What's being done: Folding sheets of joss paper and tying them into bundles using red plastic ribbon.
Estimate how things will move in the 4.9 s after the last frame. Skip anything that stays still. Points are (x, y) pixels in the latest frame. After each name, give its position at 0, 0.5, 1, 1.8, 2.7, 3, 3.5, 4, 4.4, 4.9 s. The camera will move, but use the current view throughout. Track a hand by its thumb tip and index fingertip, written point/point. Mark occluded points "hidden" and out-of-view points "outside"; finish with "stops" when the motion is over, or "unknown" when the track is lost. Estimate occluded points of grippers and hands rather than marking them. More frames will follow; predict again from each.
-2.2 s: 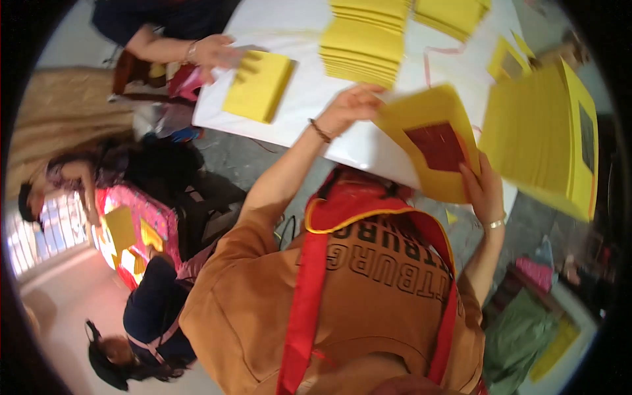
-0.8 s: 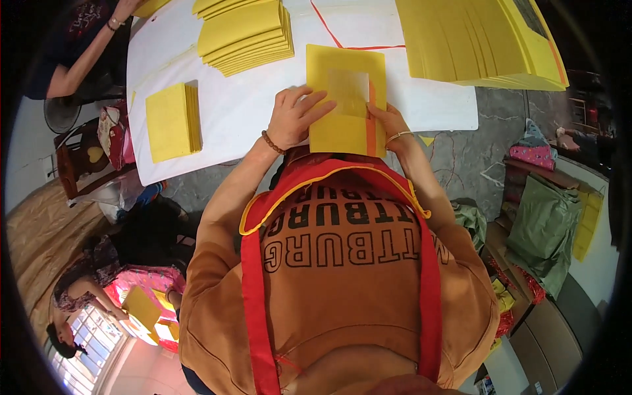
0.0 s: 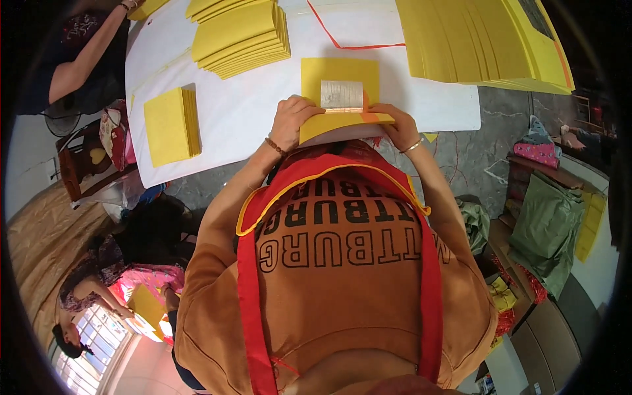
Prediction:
yellow joss paper sheet with foil patch: (341, 97) (341, 85) (339, 85) (339, 85) (342, 79) (345, 74) (344, 77) (343, 83) (355, 75) (241, 24)
left hand: (315, 120)/(321, 111) (315, 94)/(309, 89) (315, 93)/(297, 72) (351, 106)/(361, 83) (337, 101)/(346, 81) (343, 90)/(345, 64) (350, 101)/(352, 70) (343, 105)/(357, 86) (336, 74)/(342, 62) (224, 40)/(233, 18)
right hand: (379, 120)/(374, 109) (372, 102)/(377, 96) (371, 102)/(380, 89) (370, 100)/(377, 91) (337, 96)/(347, 76) (345, 101)/(354, 73) (346, 99)/(354, 71) (382, 79)/(384, 60) (405, 73)/(403, 66) (306, 24)/(302, 24)

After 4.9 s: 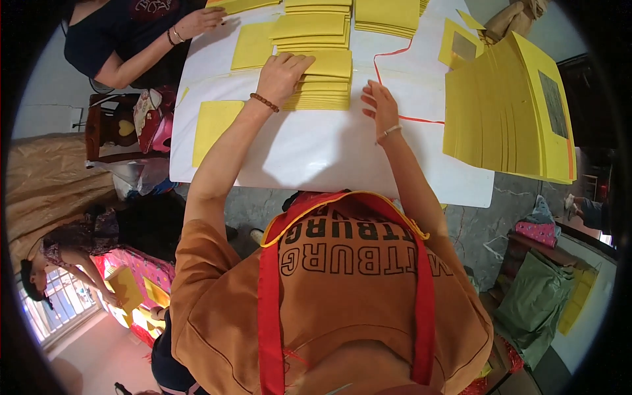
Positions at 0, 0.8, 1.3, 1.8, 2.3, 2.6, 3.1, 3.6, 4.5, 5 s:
yellow joss paper sheet with foil patch: (318, 65) (313, 72) (318, 77) (320, 88) hidden hidden hidden hidden hidden hidden
stack of folded yellow joss paper: (316, 87) (313, 82) (318, 82) (319, 90) (326, 102) (333, 100) (358, 73) (373, 81) (364, 87) (360, 89)
left hand: (298, 73)/(313, 57) (293, 72)/(288, 73) (299, 79)/(293, 82) (303, 94)/(294, 79) (310, 127)/(278, 80) (314, 116)/(277, 73) (289, 42)/(292, 28) (336, 64)/(327, 43) (338, 65)/(320, 44) (345, 64)/(318, 50)
right hand: (372, 85)/(367, 83) (333, 79)/(348, 65) (341, 82)/(350, 72) (344, 97)/(362, 77) (346, 126)/(355, 88) (350, 117)/(356, 91) (384, 83)/(360, 72) (390, 93)/(365, 79) (386, 98)/(360, 85) (382, 100)/(357, 88)

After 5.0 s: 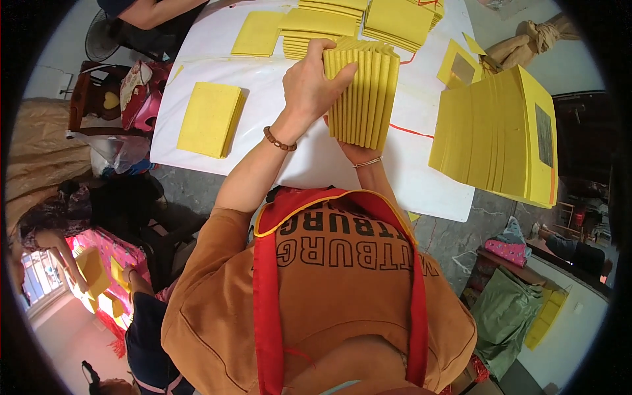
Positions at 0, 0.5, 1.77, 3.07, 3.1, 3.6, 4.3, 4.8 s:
yellow joss paper sheet with foil patch: hidden hidden (316, 76) (310, 60) (310, 60) (306, 53) (405, 16) (392, 22)
stack of folded yellow joss paper: (362, 94) (361, 95) (308, 81) (318, 77) (317, 78) (316, 76) (360, 61) (360, 61)
left hand: (353, 67)/(329, 49) (357, 71)/(328, 54) (283, 98)/(293, 79) (279, 81)/(289, 65) (279, 81)/(289, 64) (276, 76)/(284, 59) (372, 20)/(385, 14) (370, 18)/(381, 16)
right hand: (378, 107)/(356, 93) (378, 108)/(358, 93) (328, 80)/(325, 80) (340, 73)/(346, 66) (339, 74)/(347, 66) (329, 72)/(339, 64) (384, 122)/(396, 114) (409, 179)/(415, 172)

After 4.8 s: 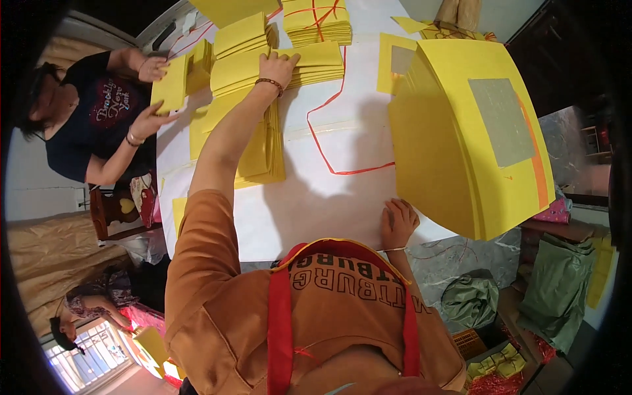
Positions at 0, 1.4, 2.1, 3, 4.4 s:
yellow joss paper sheet with foil patch: (309, 56) (323, 59) (318, 58) stops
yellow joss paper sheet with foil patch: (501, 123) (501, 123) (501, 123) (514, 140) (499, 132)
left hand: (286, 66)/(296, 57) (313, 65)/(304, 46) (439, 39)/(404, 14) (513, 191)/(509, 176) (472, 171)/(491, 150)
right hand: (386, 212)/(390, 204) (491, 230)/(494, 225) (567, 210)/(547, 163) (558, 197)/(540, 170) (531, 153)/(527, 140)

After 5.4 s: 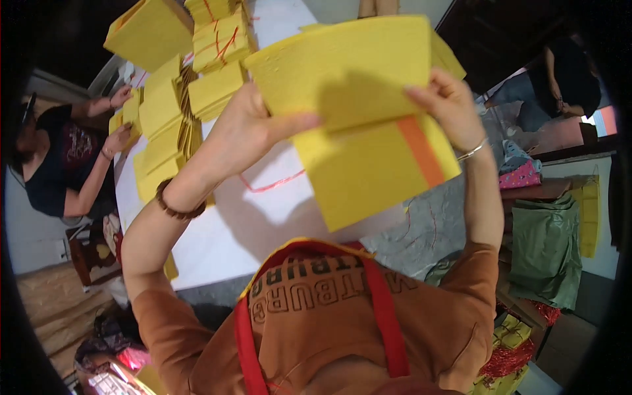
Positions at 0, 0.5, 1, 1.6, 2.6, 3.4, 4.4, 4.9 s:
yellow joss paper sheet with foil patch: (344, 77) (205, 248) (269, 231) (266, 217) (267, 216) (264, 214) (263, 215) (216, 78)
left hand: (321, 106)/(324, 98) (172, 259)/(170, 244) (260, 258)/(257, 248) (247, 229)/(247, 231) (251, 221)/(239, 208) (264, 219)/(259, 198) (262, 232)/(265, 216) (208, 87)/(214, 74)
right hand: (404, 93)/(402, 90) (256, 294)/(239, 269) (301, 235)/(292, 230) (290, 220)/(302, 220) (291, 212)/(302, 215) (265, 229)/(264, 203) (301, 204)/(299, 186) (307, 221)/(304, 206)

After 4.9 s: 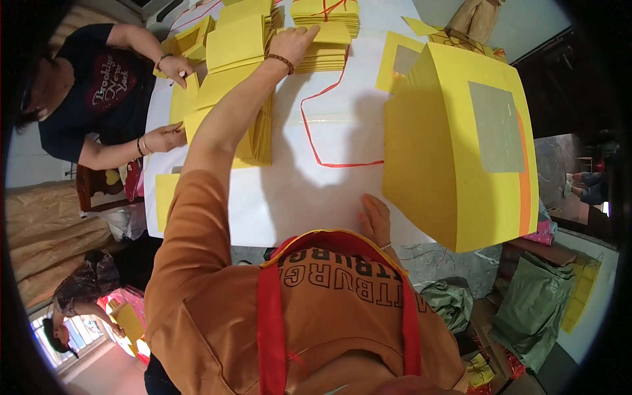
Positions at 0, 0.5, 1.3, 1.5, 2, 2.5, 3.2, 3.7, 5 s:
yellow joss paper sheet with foil patch: (318, 34) (317, 44) (318, 44) (317, 42) (335, 49) (335, 49) (335, 49) (335, 49) hidden
yellow joss paper sheet with foil patch: (496, 128) (496, 128) (496, 128) (496, 128) (496, 128) (493, 131) (495, 136) (492, 128) (323, 200)
left hand: (303, 39)/(315, 28) (320, 63)/(321, 40) (318, 63)/(318, 40) (313, 59)/(313, 33) (464, 206)/(478, 188) (488, 225)/(482, 204) (482, 210)/(472, 215) (492, 206)/(478, 201) (300, 227)/(303, 221)
right hand: (363, 214)/(365, 199) (360, 217)/(364, 201) (362, 219)/(367, 204) (382, 233)/(386, 221) (564, 230)/(553, 194) (558, 204)/(519, 183) (554, 223)/(519, 186) (529, 195)/(522, 173) (359, 224)/(358, 222)

